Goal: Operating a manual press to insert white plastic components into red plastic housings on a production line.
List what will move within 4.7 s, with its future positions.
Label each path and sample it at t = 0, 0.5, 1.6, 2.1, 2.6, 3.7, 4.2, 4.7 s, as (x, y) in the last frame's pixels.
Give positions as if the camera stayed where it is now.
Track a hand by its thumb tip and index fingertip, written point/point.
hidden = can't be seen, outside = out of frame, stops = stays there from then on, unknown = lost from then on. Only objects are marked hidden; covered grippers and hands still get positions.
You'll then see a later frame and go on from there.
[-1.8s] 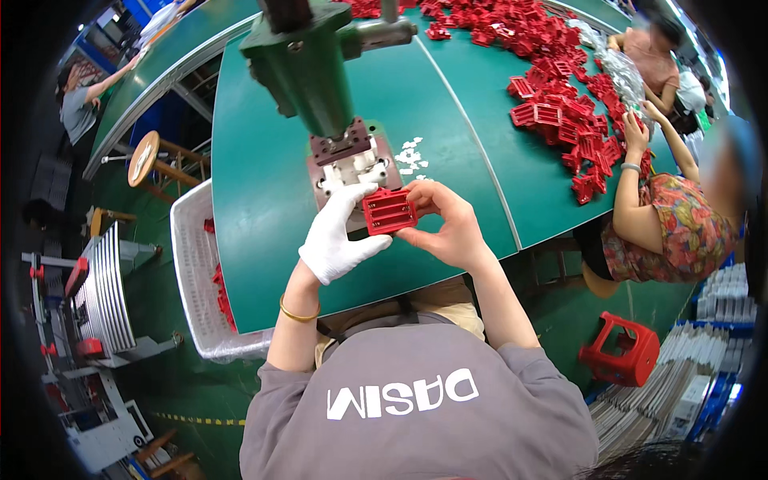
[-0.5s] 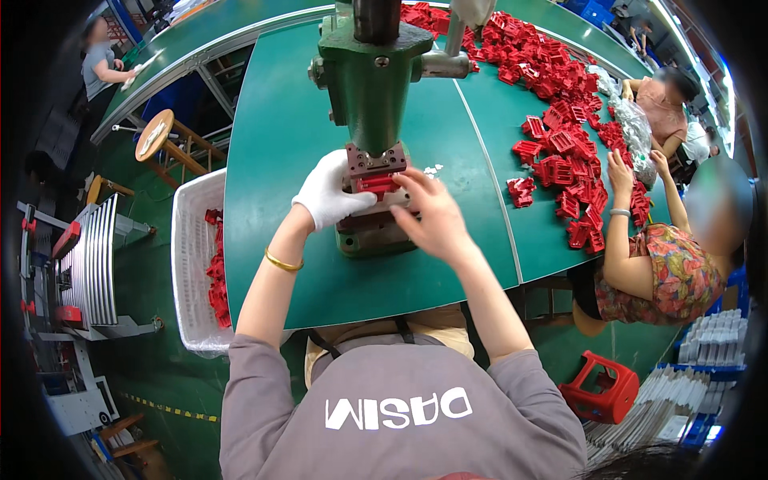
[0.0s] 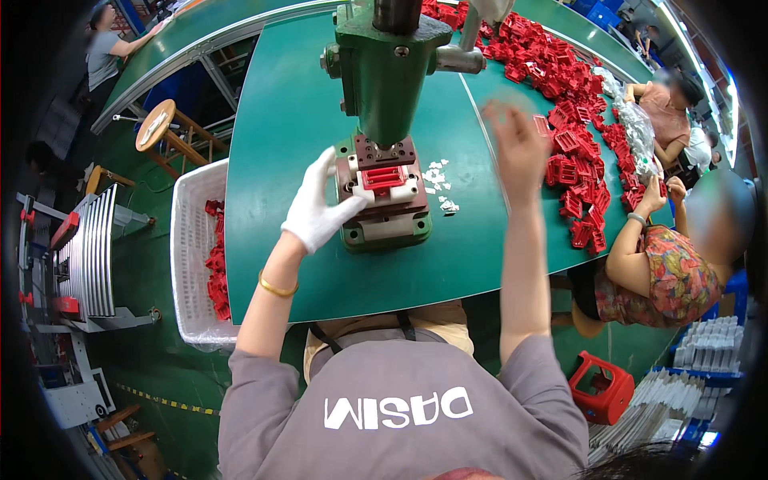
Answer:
red plastic housing: (383, 179) (383, 179) (383, 179) (386, 171) (349, 198) (303, 236) hidden hidden
red plastic housing: (528, 192) (528, 192) (528, 192) (528, 192) (528, 192) (491, 212) (413, 246) (405, 271)
cloth-wrapped press lever: (486, 11) (515, 15) hidden (474, 21) hidden hidden hidden hidden
left hand: (362, 203)/(334, 153) (350, 289)/(337, 250) (359, 271)/(348, 234) (391, 188)/(386, 152) (352, 216)/(329, 174) (297, 253)/(287, 212) (308, 258)/(287, 207) (389, 281)/(396, 231)

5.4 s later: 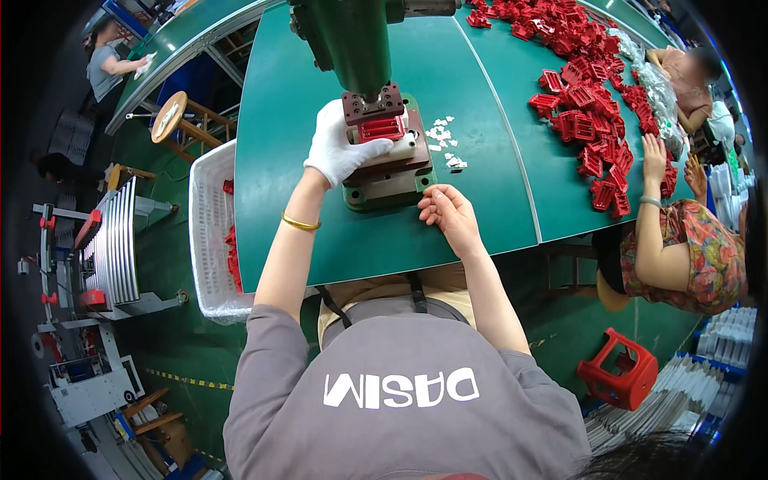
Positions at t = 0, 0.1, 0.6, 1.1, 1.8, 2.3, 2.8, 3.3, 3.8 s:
red plastic housing: (379, 130) (381, 127) (372, 145) (372, 145) (372, 145) (372, 145) (370, 129) (369, 137) (385, 184)
cloth-wrapped press lever: hidden hidden hidden outside (491, 168) (475, 17) hidden hidden hidden
left hand: (389, 139)/(381, 116) (389, 142)/(379, 115) (354, 168)/(324, 122) (345, 238)/(332, 204) (363, 238)/(353, 204) (356, 209)/(339, 172) (381, 147)/(376, 114) (375, 165)/(355, 122) (388, 202)/(356, 155)
right hand: (435, 190)/(423, 190) (433, 190)/(422, 191) outside (725, 136)/outside (547, 241)/(523, 212) (659, 6)/outside outside (423, 167)/(417, 152) (406, 180)/(388, 167)

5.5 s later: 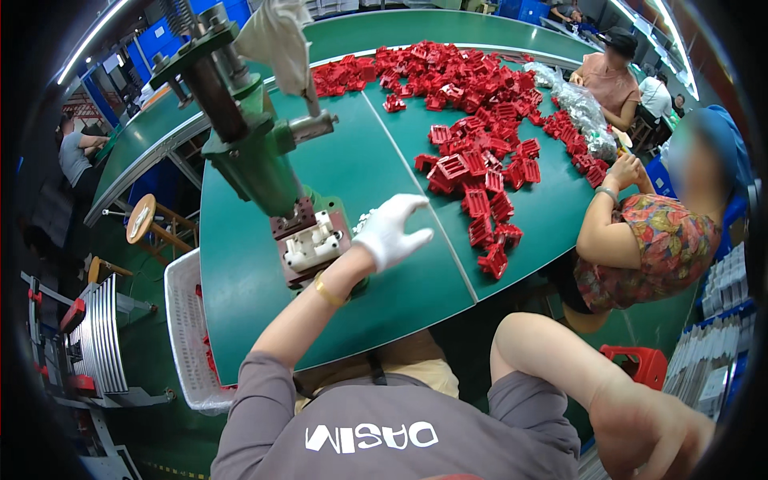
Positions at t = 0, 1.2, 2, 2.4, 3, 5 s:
red plastic housing: hidden (300, 271) (305, 240) stops
cloth-wrapped press lever: (278, 34) (278, 34) (305, 68) (306, 81) (300, 85) (306, 93)
left hand: (427, 234)/(423, 201) (309, 289)/(293, 257) (304, 253)/(293, 224) (311, 244)/(298, 216) (302, 247)/(289, 221) (324, 244)/(314, 221)

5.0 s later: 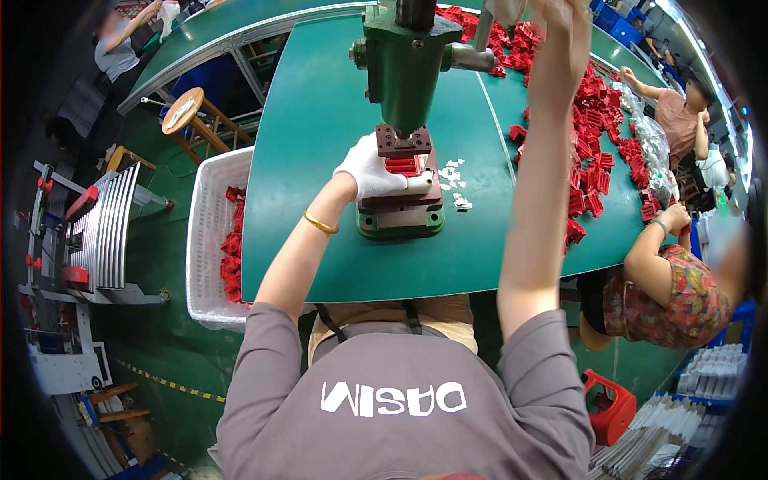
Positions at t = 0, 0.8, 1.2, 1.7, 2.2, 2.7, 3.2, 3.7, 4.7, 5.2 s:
red plastic housing: (402, 166) (409, 210) (416, 212) (416, 220) (221, 199) hidden hidden hidden hidden hidden
red plastic housing: (536, 162) (536, 162) (536, 162) (536, 162) (536, 162) (530, 168) (463, 217) (391, 172) (406, 169) (406, 169)
cloth-wrapped press lever: (502, 12) (502, 12) (502, 12) (502, 12) (502, 12) (502, 12) (502, 12) (502, 12) (502, 12) (523, 31)
left hand: (417, 176)/(411, 149) (416, 230)/(401, 181) (420, 240)/(406, 184) (416, 250)/(411, 186) (224, 201)/(219, 190) (316, 208)/(311, 185) (456, 234)/(459, 186) (399, 192)/(382, 155) (379, 210)/(362, 163) (375, 261)/(367, 228)
right hand: (546, 4)/outside (436, 210)/(420, 196) (442, 221)/(434, 203) (431, 235)/(440, 207) (515, 175)/(526, 169) (517, 184)/(528, 174) (463, 257)/(471, 235) (450, 249)/(455, 230) (528, 83)/(538, 58) unknown

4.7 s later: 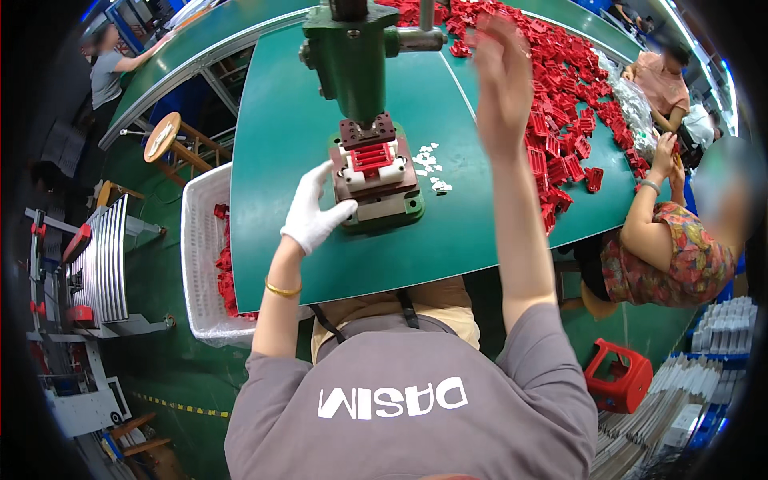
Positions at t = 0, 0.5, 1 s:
cloth-wrapped press lever: (427, 11) (449, 1) (483, 171)
left hand: (352, 207)/(329, 164) (357, 257)/(345, 226) (379, 260)/(373, 230)

